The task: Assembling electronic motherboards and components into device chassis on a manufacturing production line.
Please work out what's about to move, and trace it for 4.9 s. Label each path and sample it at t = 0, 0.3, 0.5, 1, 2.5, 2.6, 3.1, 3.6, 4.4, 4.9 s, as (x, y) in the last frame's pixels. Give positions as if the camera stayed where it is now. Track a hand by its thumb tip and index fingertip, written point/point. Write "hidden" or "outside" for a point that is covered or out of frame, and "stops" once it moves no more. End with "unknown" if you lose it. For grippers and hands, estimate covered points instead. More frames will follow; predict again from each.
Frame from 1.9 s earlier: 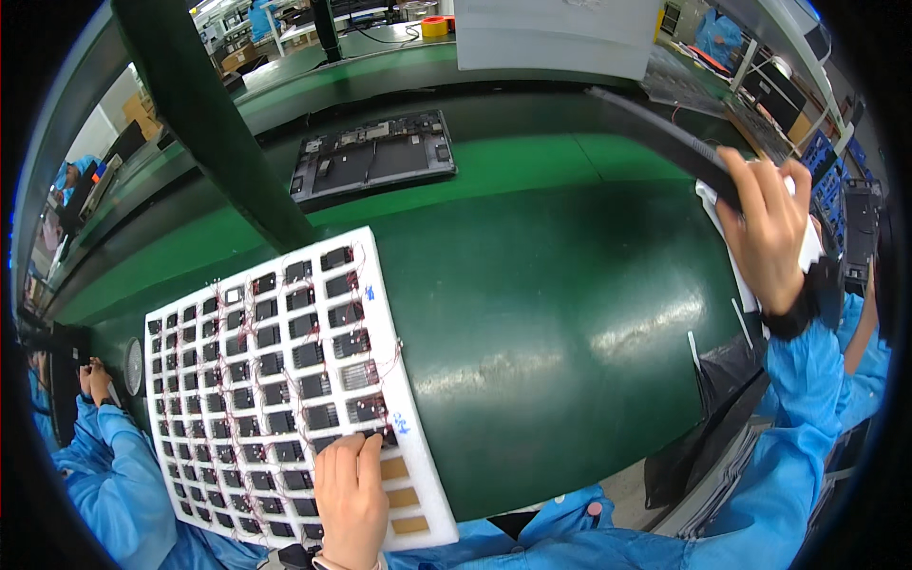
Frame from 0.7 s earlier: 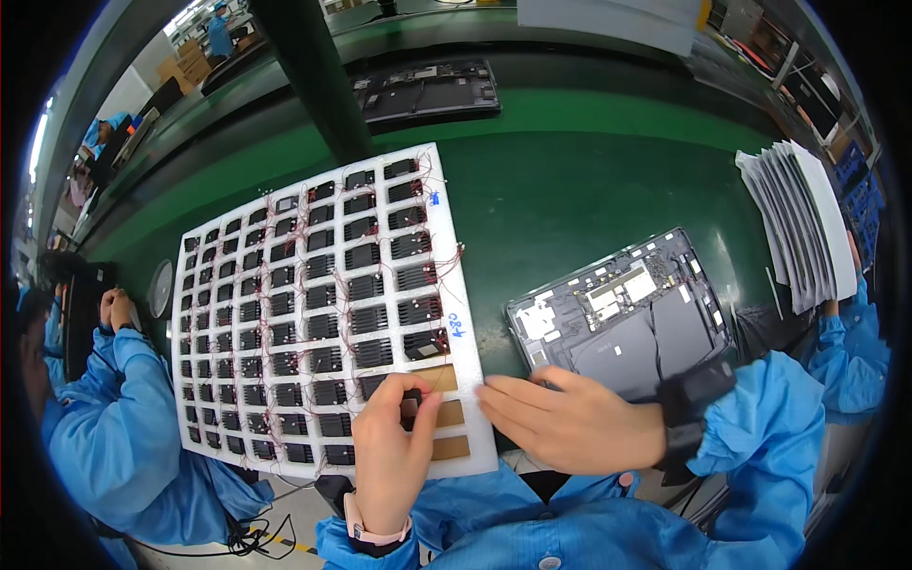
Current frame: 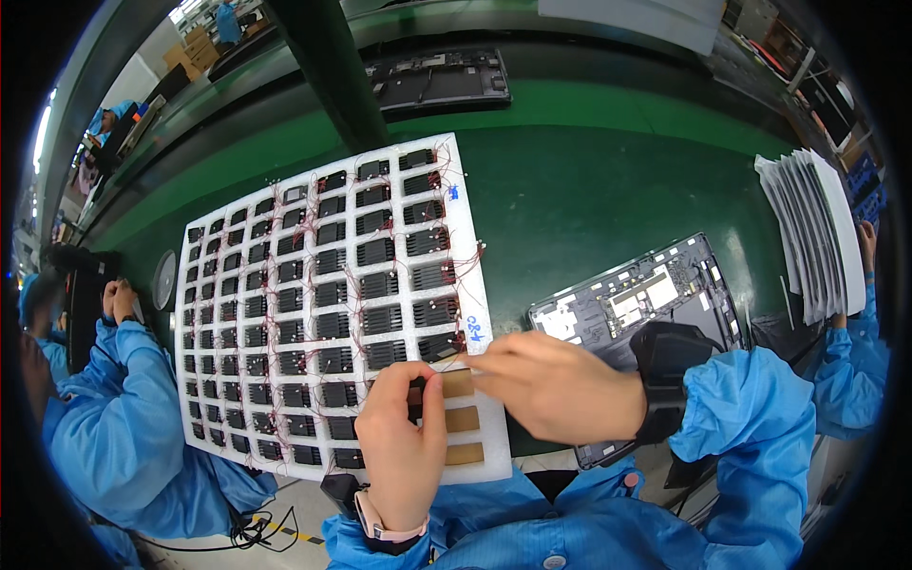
left hand: (432, 380)/(427, 378) (434, 377)/(430, 374) (431, 378)/(426, 378) (427, 379)/(422, 377) (543, 423)/(550, 402) (551, 415)/(554, 399) (545, 386)/(550, 375) (556, 364)/(555, 359) (556, 366)/(559, 359) (598, 381)/(608, 365)
right hand: (509, 394)/(479, 372) (483, 343)/(471, 328) (467, 340)/(459, 325) (465, 332)/(458, 320) (624, 354)/(613, 331) (656, 303)/(647, 280) (634, 338)/(620, 286) (645, 339)/(637, 295) (684, 291)/(680, 273) (705, 277)/(690, 249)

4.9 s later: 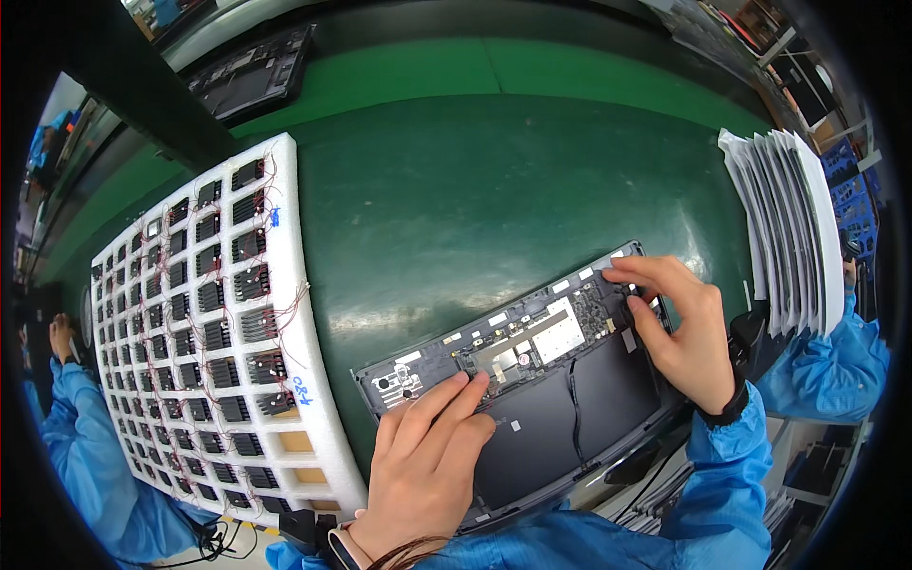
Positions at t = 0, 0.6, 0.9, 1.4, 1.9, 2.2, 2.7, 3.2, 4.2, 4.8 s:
long narrow motherboard: (534, 343) (535, 344) (533, 345) (532, 346) (535, 347) (542, 350) (572, 325) (573, 349) stops
small black speaker with red wires: hidden hidden hidden hidden hidden hidden (396, 462) (446, 466) stops
left hand: (474, 439)/(484, 426) (472, 441)/(486, 430) (471, 441)/(485, 428) (471, 443)/(485, 430) (476, 442)/(486, 431) (479, 440)/(485, 431) (430, 422)/(434, 418) (483, 420)/(484, 410) (496, 425)/(498, 420) (495, 424)/(497, 418)
right hand: (639, 302)/(620, 265) (639, 341)/(631, 302) (652, 336)/(634, 300) (651, 307)/(630, 268) (655, 309)/(631, 277) (639, 315)/(620, 277) (626, 255)/(614, 258) (622, 266)/(605, 272) stops

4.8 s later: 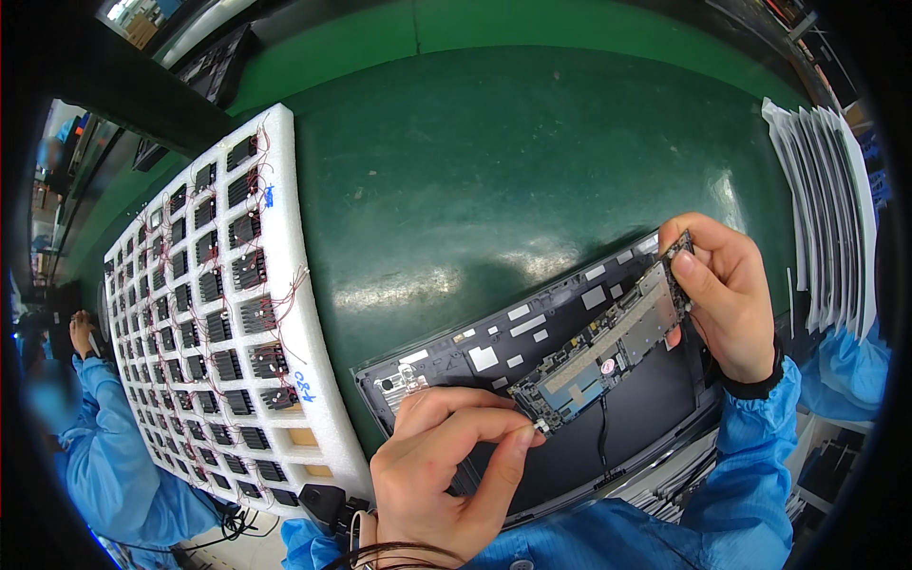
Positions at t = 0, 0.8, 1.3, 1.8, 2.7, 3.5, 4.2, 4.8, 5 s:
long narrow motherboard: (607, 348) (608, 346) (610, 348) (610, 339) (611, 323) (605, 316) (609, 326) (606, 330) (607, 334)
small black speaker with red wires: (463, 479) (457, 478) (455, 478) (457, 476) (438, 449) hidden hidden hidden hidden
left hand: (514, 429)/(516, 423) (511, 425)/(509, 417) (517, 424)/(514, 418) (513, 424)/(513, 414) (494, 419)/(484, 390) (514, 417)/(512, 400) (509, 423)/(512, 418) stops

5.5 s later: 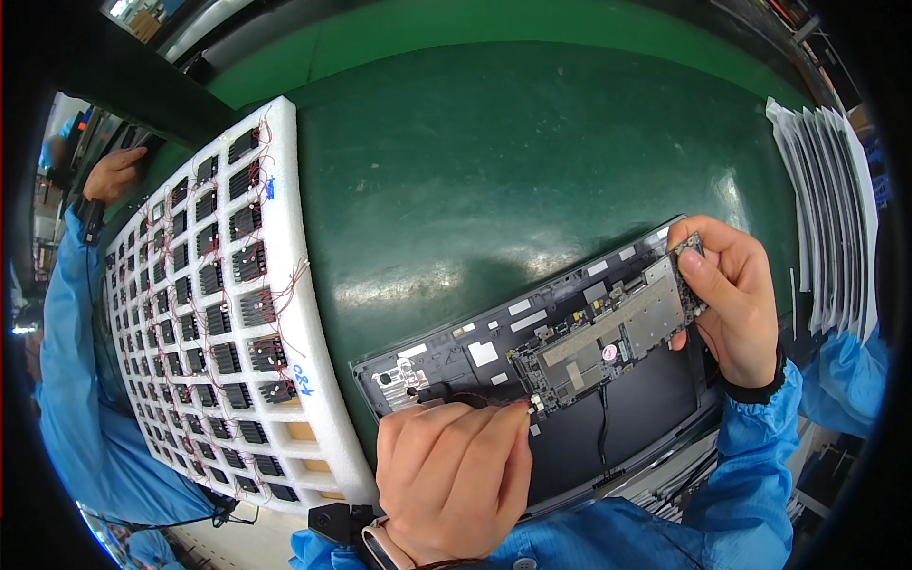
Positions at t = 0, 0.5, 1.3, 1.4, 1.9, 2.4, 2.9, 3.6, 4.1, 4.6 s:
left hand: (507, 415)/(513, 402) (507, 416)/(518, 401) (503, 424)/(518, 400) (501, 426)/(516, 399) (507, 414)/(522, 399) (502, 412)/(523, 397) (509, 425)/(523, 409) (508, 426)/(515, 413) (510, 440)/(530, 415) (504, 425)/(522, 411)

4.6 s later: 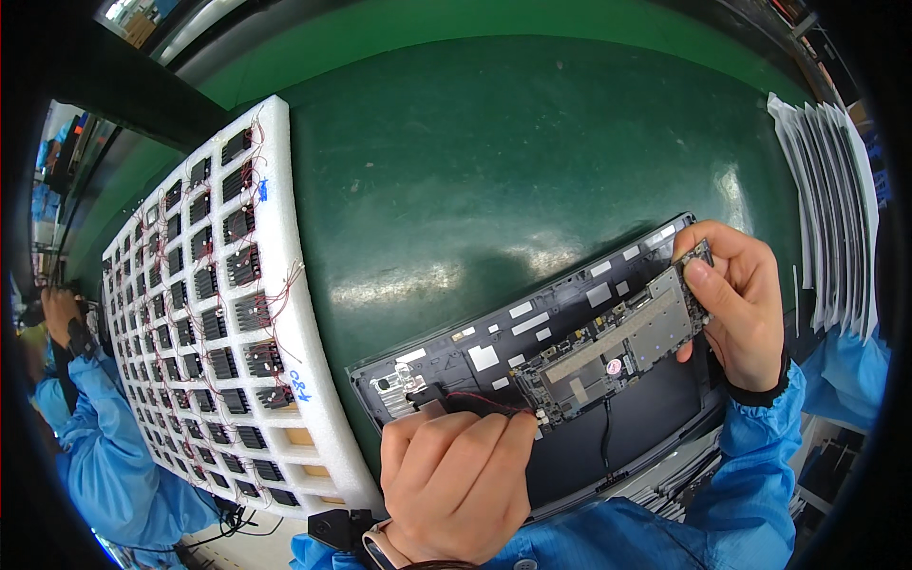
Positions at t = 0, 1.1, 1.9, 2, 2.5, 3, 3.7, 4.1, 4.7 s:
long narrow motherboard: hidden (612, 353) (606, 343) (606, 342) (572, 336) (556, 335) (564, 327) stops
left hand: (505, 429)/(524, 415) (509, 428)/(517, 416) (503, 426)/(502, 399) (490, 422)/(474, 376) (475, 416)/(478, 368) (504, 408)/(504, 349) (503, 404)/(509, 361) (499, 405)/(521, 355) (512, 396)/(526, 352)

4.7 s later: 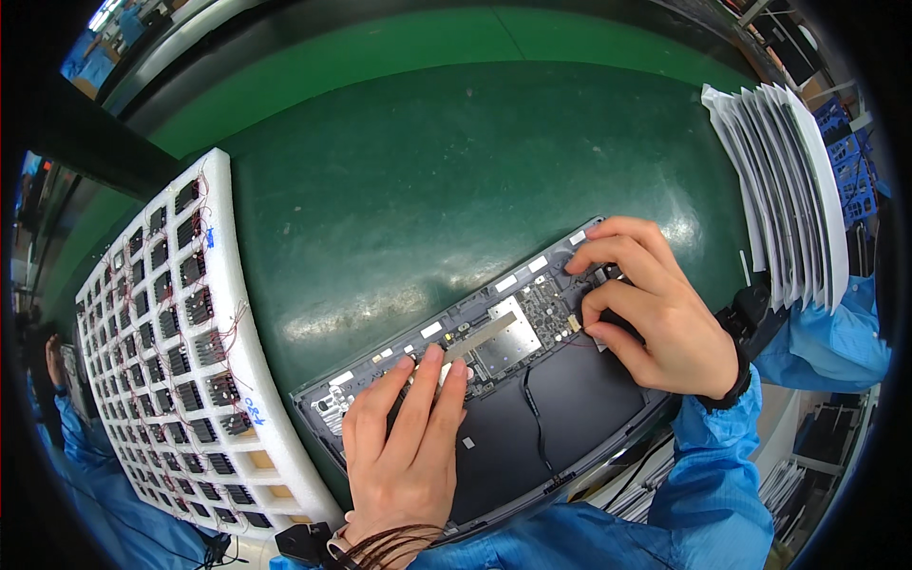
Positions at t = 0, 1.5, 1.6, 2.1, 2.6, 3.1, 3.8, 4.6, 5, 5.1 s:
dark gray laptop chassis: (483, 396) (483, 396) (483, 396) (483, 396) (483, 396) (483, 396) (492, 391) (508, 341) (416, 96) (385, 59)
long narrow motherboard: (493, 342) (496, 341) (493, 341) (496, 340) (487, 348) (485, 348) (494, 329) (510, 267) (419, 49) (388, 21)
small black speaker with red wires: hidden hidden hidden hidden (397, 448) (416, 481) (423, 452) (428, 427) (340, 150) (304, 103)
left hand: (450, 411)/(455, 368) (441, 421)/(457, 367) (440, 424)/(458, 372) (435, 426)/(459, 376) (386, 451)/(368, 420) (403, 466)/(392, 443) (484, 440)/(460, 374) (232, 512)/(195, 472) (211, 517)/(189, 484) (206, 523)/(184, 499)
right hand: (595, 328)/(601, 319) (563, 358)/(528, 320) (560, 361)/(525, 324) (561, 349)/(530, 323) (567, 357)/(544, 318) (569, 351)/(540, 315) (607, 326)/(576, 294) (551, 434)/(519, 433) (452, 184)/(421, 148) (407, 132)/(380, 98)

